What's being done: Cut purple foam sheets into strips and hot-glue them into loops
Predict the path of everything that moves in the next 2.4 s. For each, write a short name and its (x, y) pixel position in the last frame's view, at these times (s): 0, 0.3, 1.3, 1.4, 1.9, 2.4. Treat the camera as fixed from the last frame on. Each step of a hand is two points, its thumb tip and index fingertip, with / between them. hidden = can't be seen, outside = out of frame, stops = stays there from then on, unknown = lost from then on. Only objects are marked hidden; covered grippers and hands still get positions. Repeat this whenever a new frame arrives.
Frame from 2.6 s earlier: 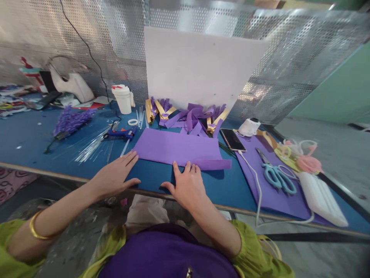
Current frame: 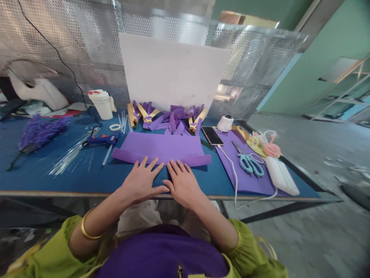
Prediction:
left hand: (169, 189)/(165, 164) (153, 186)/(151, 163) (164, 184)/(162, 161) (155, 181)/(153, 161) (157, 183)/(149, 160) (161, 185)/(159, 161)
right hand: (164, 179)/(168, 164) (178, 177)/(182, 164) (170, 174)/(171, 161) (179, 174)/(180, 162) (177, 173)/(187, 162) (170, 174)/(173, 162)

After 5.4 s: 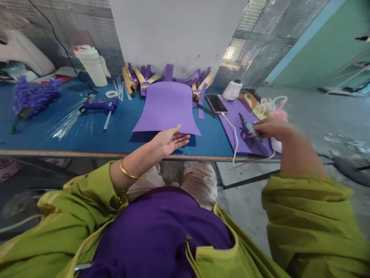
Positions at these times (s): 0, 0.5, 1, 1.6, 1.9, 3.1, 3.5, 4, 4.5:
light blue scissors: (251, 129) (236, 163) (221, 168) (208, 157) (207, 156) (207, 151) (205, 152) (207, 147) (205, 145)
left hand: (181, 126)/(182, 128) (186, 130)/(186, 131) (188, 131)/(189, 133) (188, 133)/(190, 134) (188, 132)/(190, 134) (190, 136)/(192, 138) (191, 135)/(192, 138) stops
right hand: (252, 127)/(254, 130) (233, 168)/(223, 164) (218, 169)/(205, 173) (205, 154)/(195, 163) (202, 153)/(196, 162) (199, 149)/(195, 159) (197, 150)/(195, 162) (199, 143)/(195, 155) (197, 143)/(196, 156)

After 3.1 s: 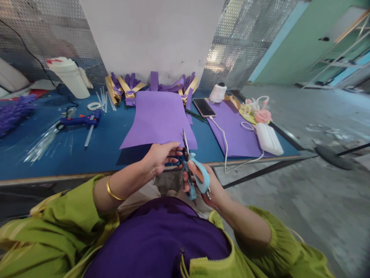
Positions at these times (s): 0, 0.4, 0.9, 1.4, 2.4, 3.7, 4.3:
purple foam sheet: (159, 120) (159, 121) (159, 122) (158, 122) (157, 123) (153, 127) (155, 129)
light blue scissors: (193, 167) (191, 167) (192, 162) (191, 161) (190, 152) (189, 146) (188, 141)
left hand: (178, 145)/(181, 147) (179, 145)/(181, 148) (179, 147)/(182, 151) (179, 146)/(182, 151) (182, 150)/(183, 155) (183, 154)/(184, 160) (183, 156)/(183, 162)
right hand: (187, 161)/(184, 170) (185, 162)/(185, 173) (187, 154)/(185, 165) (185, 154)/(185, 167) (183, 144)/(184, 157) (181, 139)/(187, 151) (179, 133)/(186, 146)

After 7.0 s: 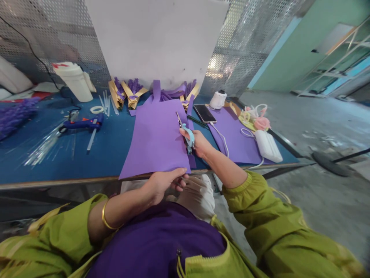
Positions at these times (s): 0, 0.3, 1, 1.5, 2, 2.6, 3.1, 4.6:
purple foam sheet: (157, 137) (162, 136) (172, 139) (178, 138) (182, 133) (184, 138) (187, 140) (185, 144)
light blue scissors: (187, 134) (191, 129) (204, 111) (199, 113) (197, 112) (197, 110) (196, 109) (189, 105)
left hand: (188, 172)/(189, 178) (177, 205)/(185, 199) (142, 84)/(139, 81) (147, 88)/(143, 89) (146, 87)/(143, 88) (151, 87)/(147, 89) (153, 92)/(150, 91) (161, 101)/(157, 103)
right hand: (176, 128)/(186, 139) (182, 127)/(188, 135) (197, 116)/(201, 117) (194, 117)/(198, 117) (191, 113)/(195, 115) (189, 112)/(195, 112) (189, 112)/(195, 112) (181, 108)/(186, 110)

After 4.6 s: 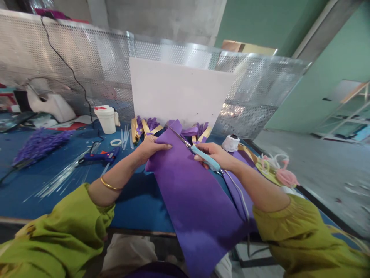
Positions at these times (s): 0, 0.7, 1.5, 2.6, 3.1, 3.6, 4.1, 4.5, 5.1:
purple foam sheet: (193, 197) (193, 198) (185, 189) (170, 171) (173, 148) (175, 179) (166, 180) (168, 180) (170, 179)
light blue scissors: (199, 153) (197, 152) (257, 180) hidden hidden (257, 192) stops
left hand: (173, 148)/(169, 147) (173, 149)/(170, 148) (155, 145)/(154, 141) (151, 128)/(146, 126) (138, 134)/(139, 135) (127, 186)/(137, 181) (158, 198)/(159, 198) (156, 190)/(153, 194) (159, 184)/(151, 185)
right hand: (191, 159)/(196, 158) (189, 157)/(194, 157) (259, 185)/(265, 188) (196, 173)/(198, 151) (227, 164)/(216, 157) (211, 200)/(199, 192) (193, 203)/(183, 196) (196, 202)/(192, 200) (196, 199)/(198, 195)

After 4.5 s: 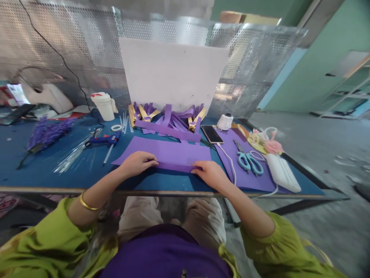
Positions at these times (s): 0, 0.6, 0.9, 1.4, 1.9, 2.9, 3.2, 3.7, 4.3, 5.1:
left hand: (157, 162)/(156, 166) (160, 158)/(153, 161) (160, 159)/(153, 161) (160, 160)/(154, 160) (172, 174)/(186, 169) (187, 193)/(189, 169) (186, 194)/(188, 170) (153, 162)/(156, 159) (148, 157)/(147, 155) (160, 187)/(168, 167)
right hand: (193, 170)/(190, 169) (193, 168)/(195, 166) (193, 166)/(195, 164) (193, 166)/(195, 163) (193, 166)/(197, 163) (193, 181)/(187, 169) (189, 180)/(201, 169) (162, 185)/(172, 163) stops

